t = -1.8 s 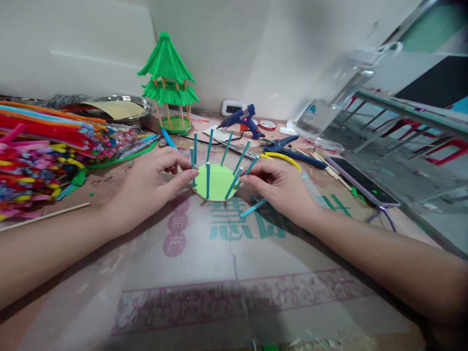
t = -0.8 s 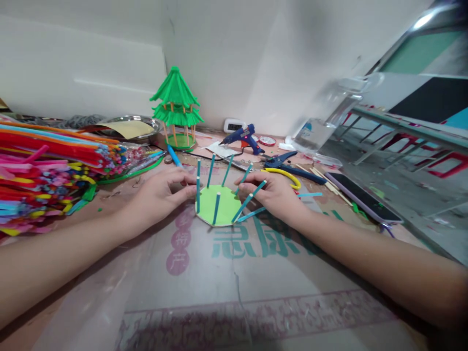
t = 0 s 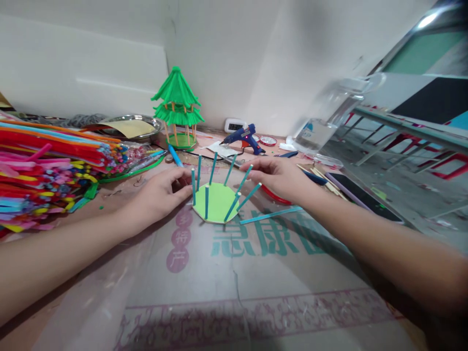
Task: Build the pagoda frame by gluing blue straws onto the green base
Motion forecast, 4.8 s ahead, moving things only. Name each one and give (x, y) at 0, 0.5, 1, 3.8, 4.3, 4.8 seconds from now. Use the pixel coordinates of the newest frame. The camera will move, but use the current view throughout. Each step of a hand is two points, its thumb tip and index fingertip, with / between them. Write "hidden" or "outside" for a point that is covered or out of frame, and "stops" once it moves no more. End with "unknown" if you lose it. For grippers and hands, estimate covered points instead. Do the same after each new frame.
green base with upright blue straws: (216, 203) (217, 202) (215, 198) (222, 199) stops
left hand: (196, 188)/(194, 188) (196, 192)/(189, 196) (199, 190)/(193, 195) unknown
right hand: (244, 174)/(240, 172) (228, 174)/(226, 175) (229, 174)/(230, 175) (246, 213)/(238, 213) stops

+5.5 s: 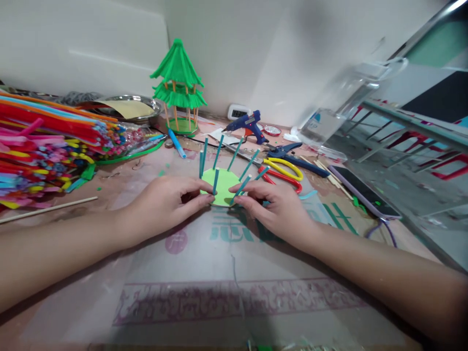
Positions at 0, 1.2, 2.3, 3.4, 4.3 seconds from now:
left hand: (212, 197)/(213, 196) (211, 199)/(212, 199) (211, 199)/(212, 199) (205, 184)/(200, 187) (202, 174)/(198, 178)
right hand: (235, 197)/(231, 195) (253, 197)/(241, 169) (237, 195)/(238, 198) (240, 187)/(241, 190) (240, 191)/(242, 194)

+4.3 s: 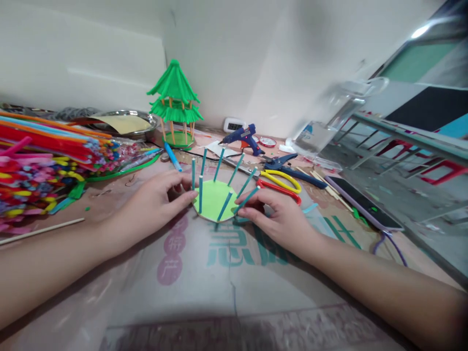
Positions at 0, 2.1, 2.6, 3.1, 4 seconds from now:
green base with upright blue straws: (216, 200) (190, 197) stops
left hand: (198, 190)/(195, 193) (117, 181)/(126, 186) outside outside outside/(15, 190)
right hand: (238, 207)/(241, 210) (274, 158)/(271, 155) (76, 229)/(88, 227) (11, 206)/(27, 202) (29, 204)/(52, 208)

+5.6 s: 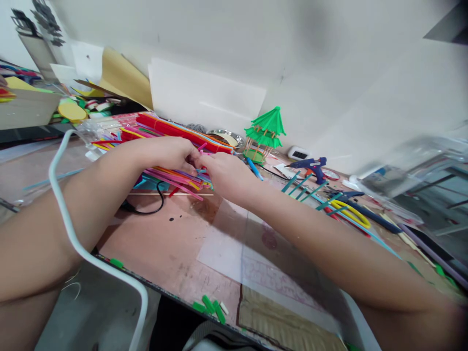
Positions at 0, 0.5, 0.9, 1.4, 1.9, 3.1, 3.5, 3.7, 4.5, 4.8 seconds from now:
light blue pipe cleaner: hidden (245, 193) (247, 208) (249, 231) stops
light blue pipe cleaner: hidden (246, 195) (249, 209) (253, 229) stops
light blue pipe cleaner: hidden hidden hidden hidden (203, 176) (267, 239) stops
left hand: (194, 171)/(196, 170) (192, 171)/(191, 171) (191, 170)/(192, 171) (199, 170)/(203, 173) (198, 169)/(200, 172) (196, 153)/(194, 154) (195, 160)/(194, 161) (196, 153)/(186, 158) (195, 156)/(191, 159) (194, 159)/(193, 160)
right hand: (209, 169)/(197, 166) (302, 228)/(296, 241) unknown

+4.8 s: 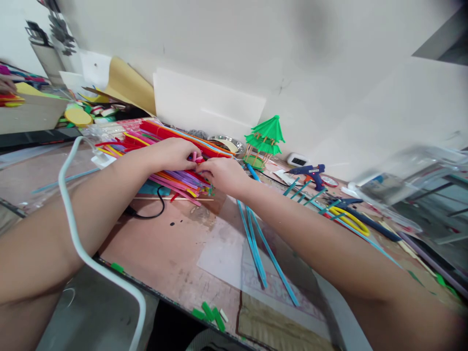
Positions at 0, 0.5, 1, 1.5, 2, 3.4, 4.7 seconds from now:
light blue pipe cleaner: (195, 173) (218, 188) (272, 231) (261, 240) stops
left hand: (196, 164)/(194, 166) (195, 166)/(194, 166) (206, 153)/(213, 149) (210, 159)/(213, 158) (209, 165)/(213, 160) (217, 166)/(218, 156) (223, 163)/(220, 166)
right hand: (202, 171)/(195, 173) (253, 210)/(248, 217) (308, 302)/(311, 315) (236, 171)/(231, 170) (226, 168)/(222, 164) (226, 158)/(224, 158) (283, 283)/(297, 280)

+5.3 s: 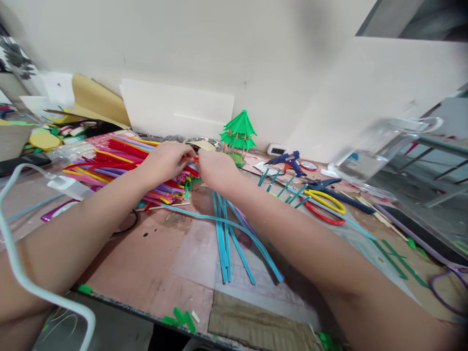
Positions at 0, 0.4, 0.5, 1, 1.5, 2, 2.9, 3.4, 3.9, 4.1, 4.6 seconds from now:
bent light blue pipe cleaner: (225, 221) (225, 221) (225, 221) (225, 221) (225, 221) (234, 229) (402, 158) (389, 138) (391, 137) (392, 138) (377, 146)
light blue pipe cleaner: (241, 220) (241, 220) (241, 220) (241, 220) (241, 220) (241, 220) (241, 220) (247, 222) (256, 230) stops
purple pipe cleaner: (246, 220) (246, 220) (246, 220) (246, 220) (246, 220) (246, 220) (249, 227) (252, 231) (292, 165) (218, 82) (169, 151)
light blue pipe cleaner: hidden hidden hidden (194, 170) (201, 175) (267, 230) (293, 234) stops
left hand: (190, 160)/(193, 160) (188, 171)/(192, 170) (186, 171)/(190, 171) (192, 169)/(190, 170) (193, 168)/(188, 171) (206, 225)/(207, 223) unknown
right hand: (202, 162)/(200, 161) (205, 172)/(202, 173) (204, 171)/(200, 173) (202, 171)/(201, 174) (227, 203)/(227, 205) (318, 278)/(320, 291) (405, 139)/(385, 158) (386, 145)/(372, 159) (390, 146)/(372, 161) (391, 147)/(372, 162) (376, 153)/(355, 165)

